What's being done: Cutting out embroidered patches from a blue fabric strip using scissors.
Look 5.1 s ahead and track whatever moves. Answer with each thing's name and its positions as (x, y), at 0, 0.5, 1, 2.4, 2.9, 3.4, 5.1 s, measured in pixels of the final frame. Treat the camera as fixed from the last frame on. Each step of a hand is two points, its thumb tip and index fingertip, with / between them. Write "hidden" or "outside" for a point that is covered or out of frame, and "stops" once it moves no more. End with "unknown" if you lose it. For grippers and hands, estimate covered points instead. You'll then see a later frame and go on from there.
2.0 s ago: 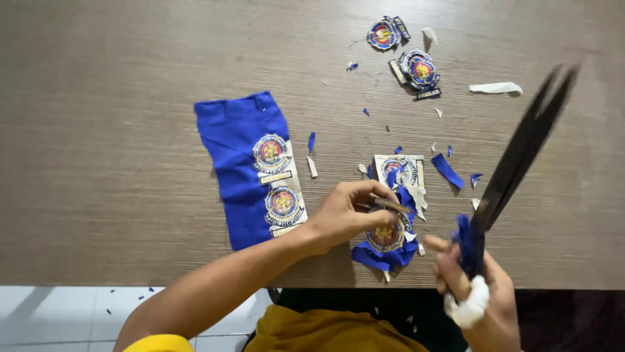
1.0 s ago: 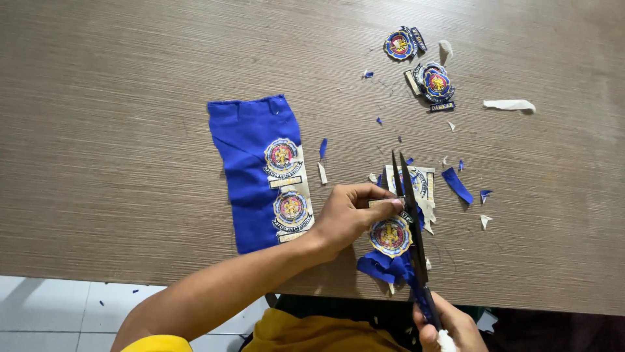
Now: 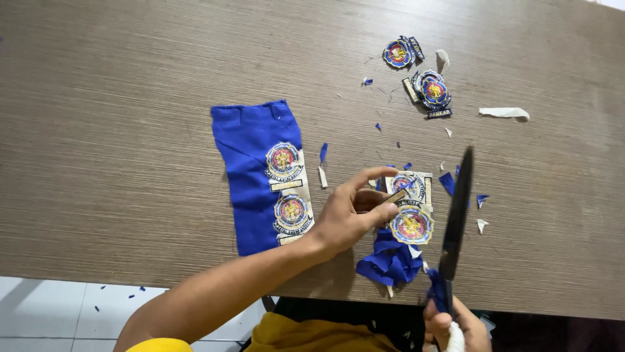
large black scissors: (448, 262) (426, 276) (431, 268) hidden hidden (449, 269) hidden
round embroidered patch with tab: (410, 221) (407, 225) (396, 222) (405, 177) (411, 190) (402, 195) (391, 187)
left hand: (396, 209)/(398, 174) (398, 212)/(402, 197) (393, 205)/(403, 204) (387, 186)/(387, 173) (389, 186)/(389, 174) (385, 189)/(392, 188) (381, 195)/(373, 151)
right hand: (429, 303)/(427, 315) (408, 334)/(407, 303) (396, 313)/(436, 325) unknown

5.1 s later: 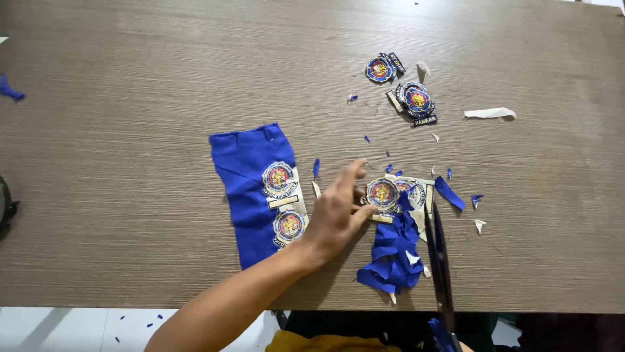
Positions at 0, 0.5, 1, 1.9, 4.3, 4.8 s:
large black scissors: hidden hidden (441, 282) (454, 191) hidden (436, 279)
round embroidered patch with tab: (382, 197) (380, 203) (376, 202) (396, 245) (415, 200) (411, 210)
left hand: (373, 205)/(362, 164) (376, 206)/(384, 194) (384, 212)/(381, 184) (404, 255)/(398, 242) (387, 210)/(390, 186) (387, 218)/(376, 166)

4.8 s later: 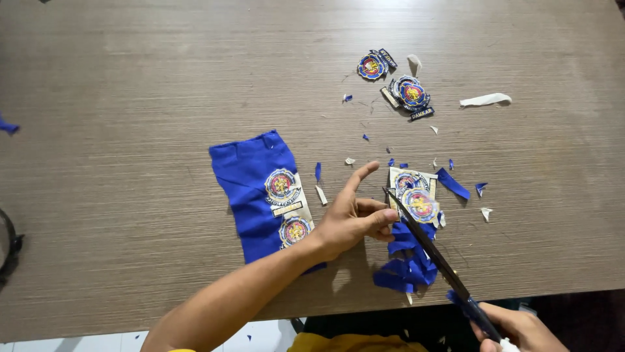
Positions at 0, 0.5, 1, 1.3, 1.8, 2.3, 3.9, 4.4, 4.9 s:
large black scissors: (447, 271) (449, 270) (443, 270) (441, 269) (440, 268) (423, 260) hidden (416, 268) (453, 252)
round embroidered patch with tab: (417, 205) (413, 207) (407, 203) (407, 202) (399, 196) (393, 187) (399, 181) (401, 181) (402, 189)
left hand: (393, 216)/(378, 164) (393, 216)/(375, 163) (392, 213)/(374, 163) (392, 214)/(374, 164) (390, 207)/(377, 185) (390, 204)/(388, 204) (390, 206)/(391, 203) (390, 205)/(392, 201) (384, 206)/(368, 204)
right hand: (474, 340)/(484, 342) (472, 338)/(479, 333) (463, 333)/(472, 337) (460, 331)/(464, 335) (460, 329)/(448, 312) (436, 327)/(436, 327) unknown

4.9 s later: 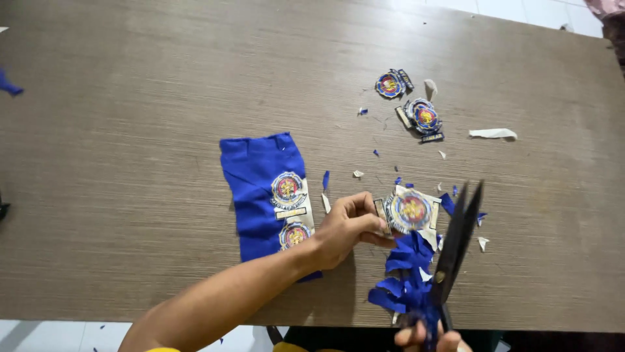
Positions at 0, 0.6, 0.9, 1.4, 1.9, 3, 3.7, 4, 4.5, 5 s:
large black scissors: (441, 278) (502, 231) (501, 234) (514, 244) (507, 243) (489, 235) (558, 244) (548, 250) (514, 247) (523, 247)
round embroidered patch with tab: (406, 210) (432, 258) (431, 258) (434, 261) (426, 265) (415, 268) (422, 258) (412, 215) (405, 117) (400, 119)
left hand: (386, 225)/(371, 221) (393, 251)/(406, 230) (413, 280)/(416, 249) (406, 258)/(411, 251) (381, 211)/(377, 233) (407, 246)/(405, 248) (404, 256)/(407, 248) (390, 216)/(400, 214) (400, 140)/(376, 110) (409, 216)/(407, 206)
right hand: (437, 322)/(407, 336) (436, 288)/(429, 272) (422, 291)/(432, 262) (415, 262)/(423, 238) (439, 289)/(438, 272) (418, 271)/(434, 277) (476, 258)/(486, 265) (504, 279)/(499, 284) (495, 273)/(479, 279) (498, 275)/(484, 288)

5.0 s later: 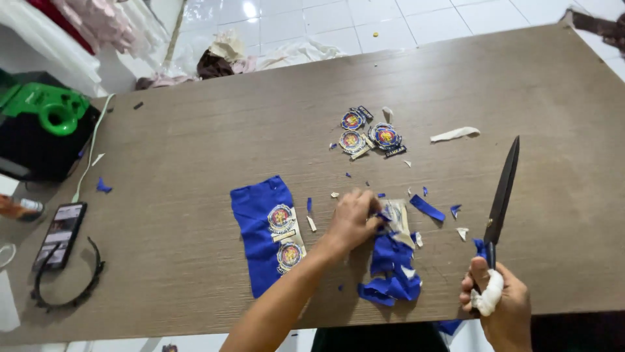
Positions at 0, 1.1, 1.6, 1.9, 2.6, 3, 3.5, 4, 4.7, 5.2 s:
large black scissors: (493, 227) (430, 211) (417, 199) stops
embroidered patch with white backing and blue fabric: (391, 215) (351, 200) (358, 189) (361, 188) (351, 190) (357, 199) (363, 203) (355, 208) (356, 189) (351, 193)
curled white backing strip: hidden hidden hidden hidden hidden hidden hidden hidden (395, 198) (394, 172)
left hand: (382, 220)/(378, 212) (339, 185)/(334, 177) (298, 172)/(320, 169) (347, 194)/(352, 189) (349, 194)/(347, 194) (356, 204)/(354, 201) (358, 204)/(358, 207) (354, 201)/(350, 216) (329, 185)/(340, 193) (361, 196)/(359, 193)
right hand: (477, 258)/(472, 275) (426, 260)/(443, 252) (362, 190)/(372, 181) (365, 190)/(379, 175) (358, 204)/(354, 193) (363, 199)/(359, 200) (365, 203)/(367, 207) (359, 208)/(356, 218) (414, 172)/(409, 179) (367, 202)/(367, 196)

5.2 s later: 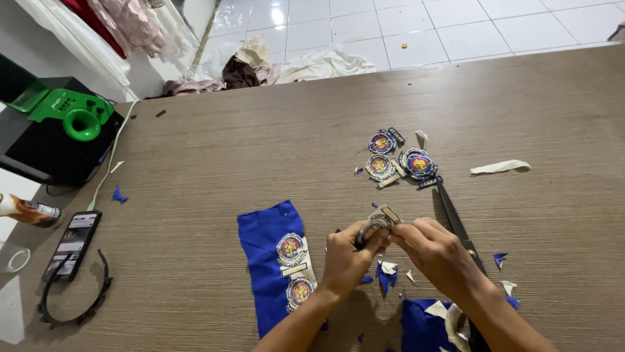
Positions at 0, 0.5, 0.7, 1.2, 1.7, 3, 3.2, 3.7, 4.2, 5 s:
embroidered patch with white backing and blue fabric: (377, 227) (386, 228) (388, 232) (390, 235) (390, 237) (381, 235) (376, 232) (373, 222) (376, 225) (377, 232)
curled white backing strip: (429, 209) (427, 181) (410, 179) stops
left hand: (389, 235)/(387, 229) (397, 236)/(386, 230) (402, 241)/(388, 243) (389, 223)/(389, 242) (392, 232)/(394, 231) (383, 224)/(380, 239) (379, 218)/(377, 236) (388, 220)/(380, 213) (391, 224)/(384, 214) (392, 228)/(390, 217)
right hand: (395, 240)/(395, 233) (427, 216)/(425, 209) (407, 225)/(397, 212) (395, 225)/(390, 218) (402, 226)/(397, 224) (397, 232)/(391, 227) (399, 240)/(391, 242) (400, 219)/(393, 206) (399, 218)/(392, 210) (397, 225)/(395, 221)

